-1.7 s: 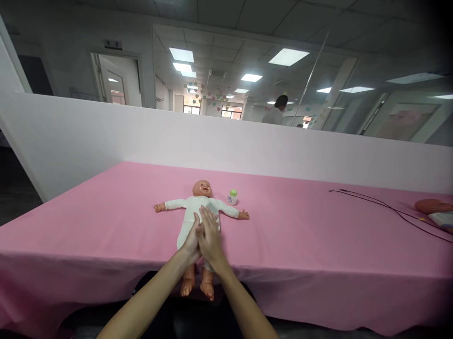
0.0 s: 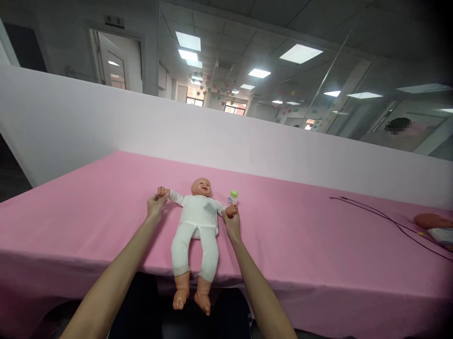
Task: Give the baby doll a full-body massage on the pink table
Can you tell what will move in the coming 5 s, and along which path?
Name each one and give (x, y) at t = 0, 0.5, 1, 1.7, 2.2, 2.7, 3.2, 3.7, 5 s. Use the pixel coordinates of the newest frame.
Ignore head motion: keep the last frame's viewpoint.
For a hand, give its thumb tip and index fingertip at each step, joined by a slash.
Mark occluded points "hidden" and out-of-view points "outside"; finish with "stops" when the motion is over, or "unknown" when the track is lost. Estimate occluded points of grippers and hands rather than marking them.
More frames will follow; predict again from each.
left hand: (170, 195)/(165, 195) (177, 214)/(181, 212) (189, 188)/(184, 195) (184, 197)/(183, 198) (185, 194)/(184, 197) (184, 199)/(184, 198) (185, 194)/(183, 197) (184, 199)/(183, 199) (183, 192)/(182, 198)
right hand: (223, 210)/(227, 208) (226, 219)/(221, 215) (219, 196)/(219, 201) (220, 207)/(219, 201) (219, 201)/(218, 199) (219, 209)/(218, 202) (219, 202)/(219, 199) (219, 207)/(218, 201) (218, 201)/(218, 206)

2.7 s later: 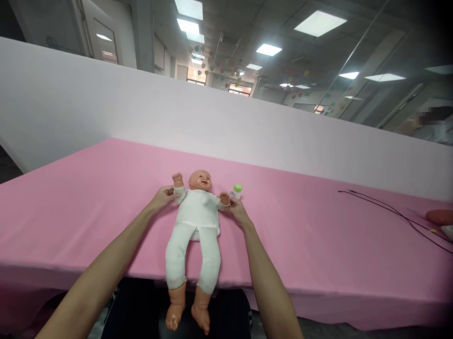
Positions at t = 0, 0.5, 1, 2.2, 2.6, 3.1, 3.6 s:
left hand: (181, 195)/(181, 193) (182, 188)/(181, 191) (181, 195)/(181, 194) (181, 186)/(179, 192) (180, 195)/(181, 192) (176, 196)/(177, 187) (156, 188)/(151, 188)
right hand: (221, 206)/(220, 197) (221, 198)/(221, 194) (221, 203)/(220, 196) (220, 196)/(220, 201) (222, 206)/(221, 199) (226, 206)/(226, 196) (244, 206)/(248, 213)

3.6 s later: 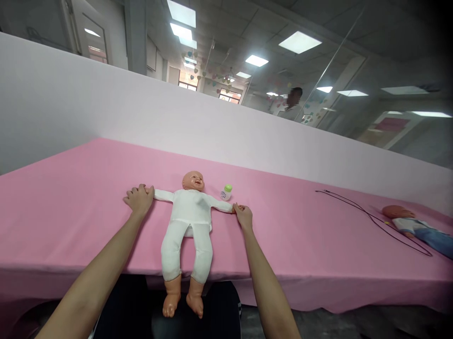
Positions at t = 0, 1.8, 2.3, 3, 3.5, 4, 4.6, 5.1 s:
left hand: (151, 188)/(145, 188) (201, 193)/(212, 190) (193, 194)/(201, 192) (190, 202)/(181, 192) (197, 201)/(191, 192) (197, 216)/(194, 203) (188, 214)/(182, 202) (186, 208)/(177, 199)
right hand: (234, 204)/(237, 211) (193, 206)/(196, 185) (196, 199)/(198, 188) (199, 205)/(205, 197) (193, 202)/(195, 192) (192, 217)/(193, 204) (198, 215)/(200, 204) (198, 209)/(204, 201)

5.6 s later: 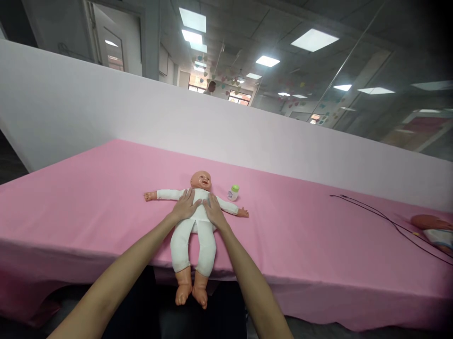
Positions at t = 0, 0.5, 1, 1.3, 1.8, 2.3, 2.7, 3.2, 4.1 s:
left hand: (201, 200)/(194, 191) (203, 213)/(202, 201) (168, 241)/(171, 234) (184, 326)/(184, 291) (160, 282)/(164, 270) (190, 201)/(191, 203) (164, 270)/(165, 261) (186, 210)/(186, 208) (186, 207)/(187, 207)
right hand: (204, 201)/(209, 194) (199, 212)/(200, 201) (238, 205)/(242, 203) (237, 208)/(245, 209) (239, 208)/(242, 210) (207, 198)/(210, 206) (241, 199)/(243, 204) (207, 208)/(207, 209) (206, 204)/(206, 208)

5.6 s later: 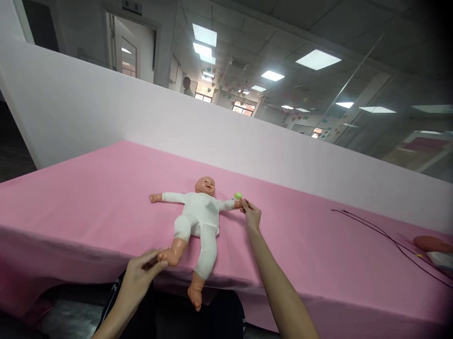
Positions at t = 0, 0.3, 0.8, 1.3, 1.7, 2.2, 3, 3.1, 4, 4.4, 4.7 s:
left hand: (170, 258)/(171, 252) (195, 208)/(195, 208) (165, 278)/(167, 269) (193, 215)/(193, 213) (179, 289)/(178, 278) (164, 252)/(164, 255) (171, 186)/(166, 187) (174, 183)/(169, 185) (176, 184)/(176, 187) (199, 200)/(197, 199) (172, 185)/(175, 188)
right hand: (240, 199)/(240, 201) (212, 206)/(210, 209) (243, 206)/(244, 212) (218, 207)/(217, 208) (243, 211)/(246, 215) (223, 267)/(222, 278) (229, 282)/(233, 260) (229, 274)/(232, 256) (224, 280)/(220, 264) (213, 217)/(210, 212) (214, 286)/(215, 270)

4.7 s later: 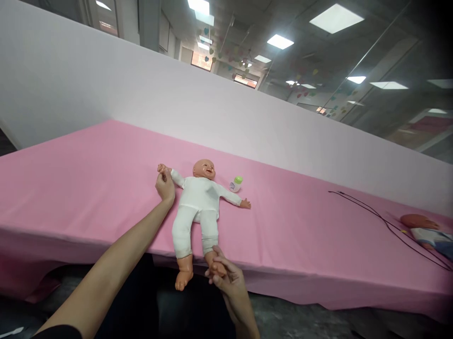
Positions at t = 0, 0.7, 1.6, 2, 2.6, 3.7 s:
left hand: (167, 169)/(170, 173) (182, 172)/(182, 181) (172, 171)/(173, 182) (193, 184)/(192, 185) (184, 175)/(184, 179) (164, 175)/(149, 170)
right hand: (215, 274)/(215, 257) (216, 230)/(215, 219) (212, 269)/(211, 251) (209, 214)/(211, 203) (210, 236)/(211, 224) (251, 313)/(228, 298)

